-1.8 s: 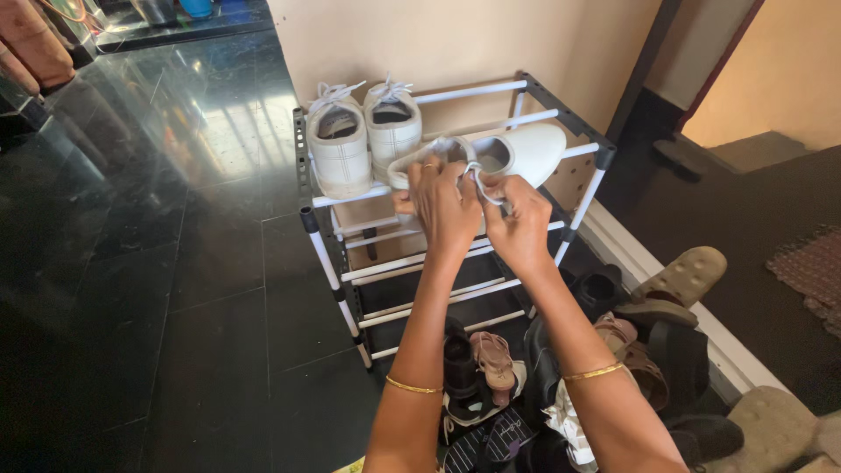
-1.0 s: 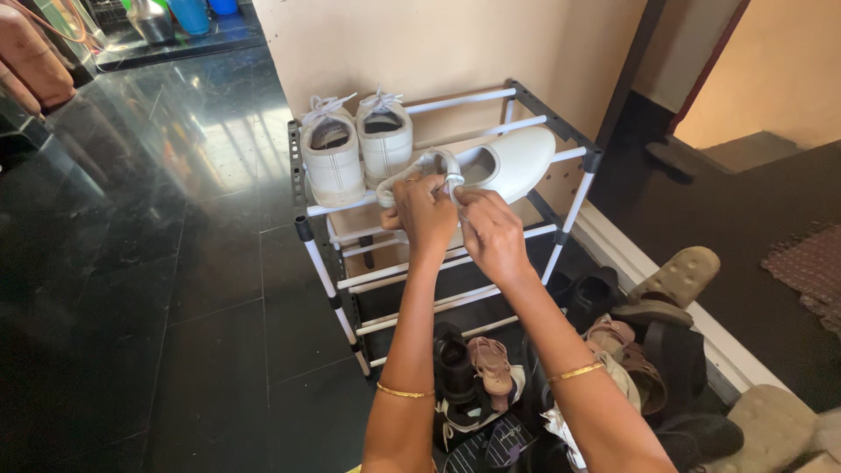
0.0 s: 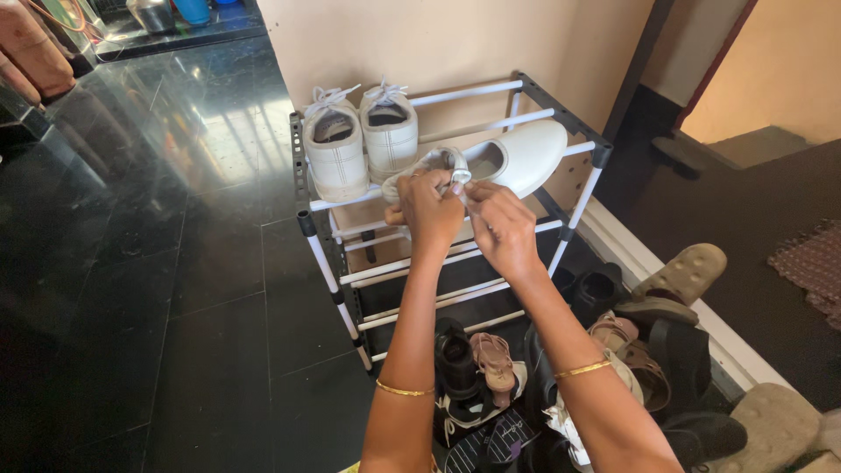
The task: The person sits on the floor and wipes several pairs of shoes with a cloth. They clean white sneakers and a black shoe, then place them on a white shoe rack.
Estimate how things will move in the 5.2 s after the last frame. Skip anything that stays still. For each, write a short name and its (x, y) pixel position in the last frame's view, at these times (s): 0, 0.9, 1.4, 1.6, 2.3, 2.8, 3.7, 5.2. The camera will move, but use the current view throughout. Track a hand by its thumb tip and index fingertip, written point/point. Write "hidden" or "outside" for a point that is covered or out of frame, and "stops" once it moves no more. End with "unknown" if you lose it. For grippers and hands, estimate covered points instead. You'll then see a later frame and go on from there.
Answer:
right hand: (472, 207)/(474, 205) (493, 176)/(502, 174) (486, 183)/(486, 174) (498, 177)/(489, 175) (482, 184)/(482, 175) (492, 176)/(481, 171) (473, 202)/(471, 189) (476, 188)/(476, 179)

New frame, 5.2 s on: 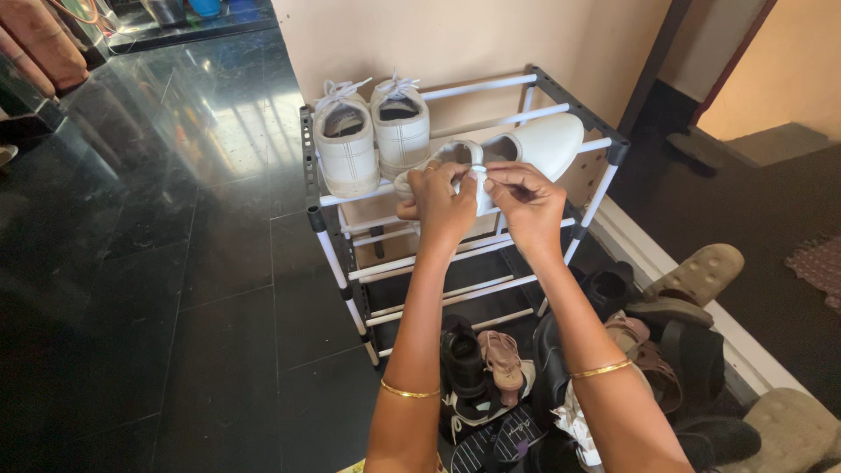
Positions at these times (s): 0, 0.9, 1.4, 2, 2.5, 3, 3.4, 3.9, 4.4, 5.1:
left hand: (478, 176)/(474, 178) (475, 176)/(466, 175) (473, 189)/(473, 176) (464, 185)/(472, 171) (463, 189)/(469, 169) (471, 191)/(471, 179) (475, 186)/(474, 170) (475, 189)/(474, 174) (476, 187)/(474, 173) (472, 194)/(455, 164)
right hand: (488, 183)/(488, 173) (486, 194)/(506, 167) (498, 174)/(522, 165) (484, 190)/(511, 164) (489, 181)/(516, 164) (491, 170)/(502, 157) (491, 167)/(494, 158) (489, 185)/(484, 171) (488, 187)/(495, 170) (544, 157)/(551, 157)

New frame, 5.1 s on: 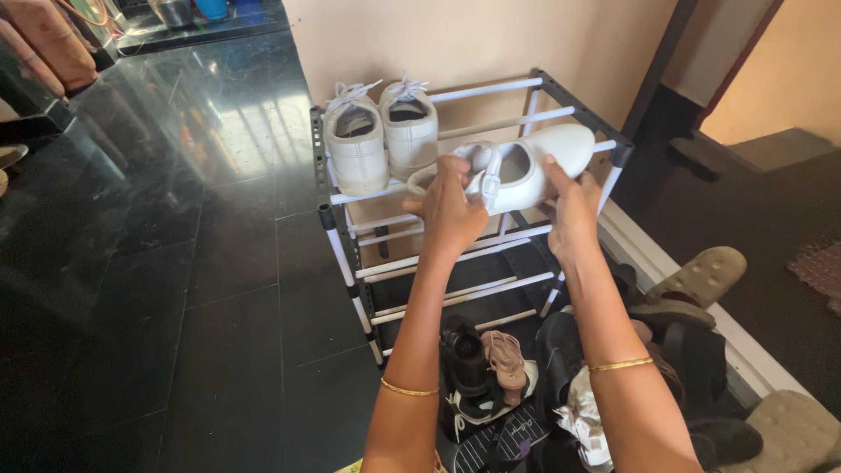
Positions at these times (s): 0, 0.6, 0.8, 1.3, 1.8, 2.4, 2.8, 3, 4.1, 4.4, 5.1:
white buckle-strap shoe: (506, 171) (547, 166) (553, 166) (538, 164) (550, 170) (559, 155) (590, 165) (594, 205) (493, 227) (488, 250) (461, 255)
off-white wiping cloth: (582, 418) (582, 418) (582, 418) (582, 418) (600, 412) (709, 262) (775, 221) (746, 232) (691, 364) (613, 285) (503, 322)
left hand: (479, 194)/(462, 165) (491, 154)/(519, 159) (489, 158)/(521, 148) (482, 165)/(502, 132) (518, 175)/(517, 145) (544, 174)/(520, 143) (567, 193)/(555, 159) (618, 242)/(596, 186) (488, 256)/(499, 203) (528, 287)/(534, 247) (496, 283)/(506, 265)
right hand: (549, 159)/(556, 160) (582, 156)/(608, 141) (598, 159)/(616, 132) (593, 261)/(591, 258) (597, 418)/(591, 403) (677, 229)/(682, 224) (781, 152)/(787, 153) (728, 152)/(757, 116) (525, 246)/(537, 196) (564, 202)/(551, 172) (495, 259)/(461, 241)

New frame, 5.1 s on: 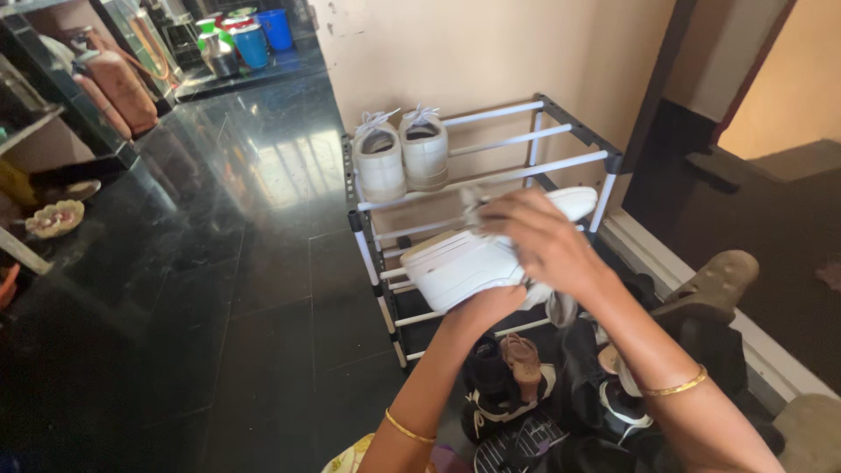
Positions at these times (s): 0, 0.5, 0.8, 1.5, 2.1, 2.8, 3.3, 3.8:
white buckle-strap shoe: (486, 252) (491, 254) (502, 235) (532, 218) (475, 211) (499, 248) (495, 245) (521, 243)
off-white wiping cloth: (515, 250) (649, 229) (544, 250) hidden (514, 272) (586, 197) (484, 260) (526, 200)
left hand: (518, 276)/(527, 260) (537, 273)/(541, 258) (498, 247)/(494, 234) (517, 243)/(524, 206) (433, 217)/(451, 198) (508, 258)/(513, 251) (509, 259)/(508, 240) (488, 243)/(516, 225)
right hand: (514, 242)/(485, 227) (515, 238)/(501, 205) (477, 298)/(469, 284) (630, 186)/(613, 162) (535, 248)/(538, 245) (594, 201)/(597, 186) (485, 279)/(480, 253) (534, 231)/(530, 200)

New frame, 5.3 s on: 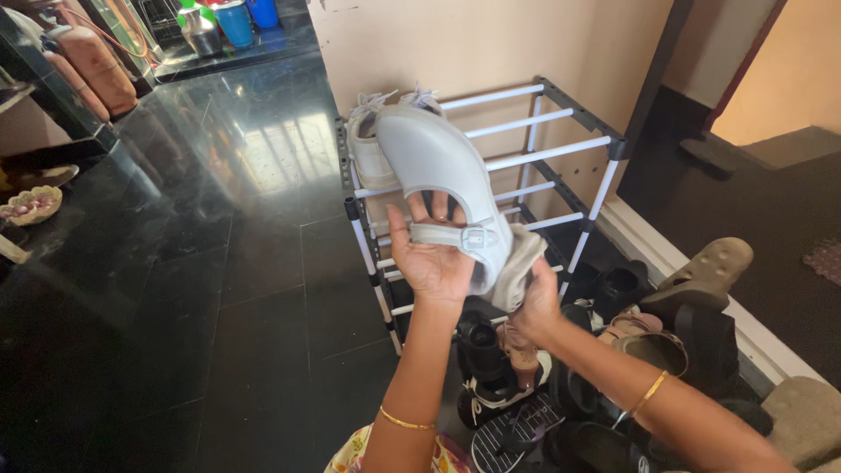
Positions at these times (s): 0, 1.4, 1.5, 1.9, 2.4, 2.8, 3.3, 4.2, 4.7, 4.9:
white buckle-strap shoe: (453, 197) (484, 206) (479, 203) (483, 201) (463, 205) (497, 216) (539, 219) (533, 213) (506, 250) (511, 244)
off-white wiping cloth: (519, 265) (528, 244) (521, 249) (524, 227) (519, 245) (595, 198) (587, 185) (614, 193) (500, 248) (489, 257)
left hand: (389, 210)/(413, 197) (422, 202)/(469, 203) (425, 211)/(479, 187) (426, 206)/(491, 182) (404, 204)/(441, 182) (463, 213)/(485, 193) (544, 313)/(545, 313) (514, 237)/(518, 194) (557, 294)/(541, 243) (552, 292)/(542, 252)
right hand: (527, 250)/(509, 234) (520, 269)/(536, 235) (512, 276)/(520, 241) (524, 243)/(535, 211) (529, 286)/(513, 262) (613, 192)/(610, 186) (584, 190)/(587, 157) (622, 167)/(617, 149) (489, 253)/(489, 211) (482, 265)/(472, 232)

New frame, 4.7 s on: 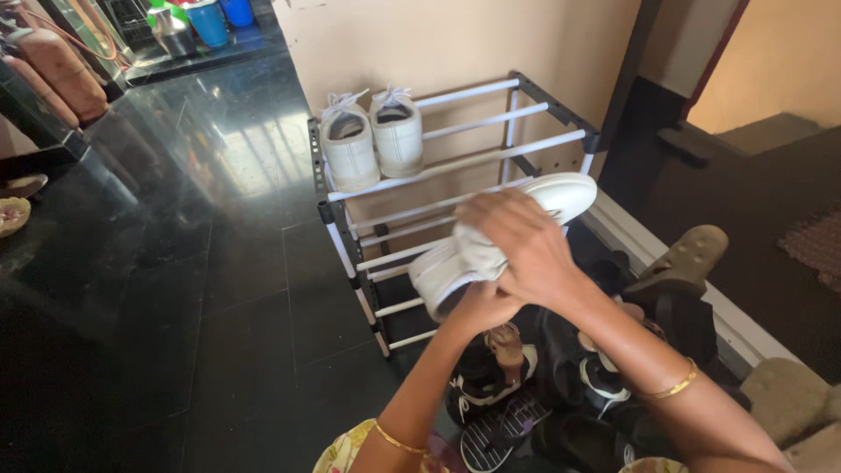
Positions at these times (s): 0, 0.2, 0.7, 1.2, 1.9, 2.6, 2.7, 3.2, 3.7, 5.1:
white buckle-strap shoe: (489, 250) (494, 243) (491, 247) (479, 254) (495, 216) (369, 201) (366, 199) (421, 160) (566, 91) (538, 99)
off-white wiping cloth: (480, 250) (469, 259) (555, 190) (485, 242) (574, 184) (462, 317) (451, 316) (490, 269) (584, 173) (593, 163)
left hand: (541, 292)/(523, 241) (536, 289)/(525, 250) (535, 289)/(526, 242) (538, 287)/(530, 251) (506, 262)/(492, 198) (315, 223)/(337, 219) (315, 229)/(327, 202) (454, 223)/(450, 163) (486, 235)/(515, 218) (478, 232)/(500, 223)
right hand: (469, 255)/(467, 213) (463, 267)/(451, 234) (543, 198)/(548, 164) (501, 248)/(473, 216) (566, 184)/(587, 163) (472, 326)/(460, 288) (462, 327)/(445, 299) (486, 273)/(492, 252) (595, 168)/(610, 149) (613, 158)/(613, 130)

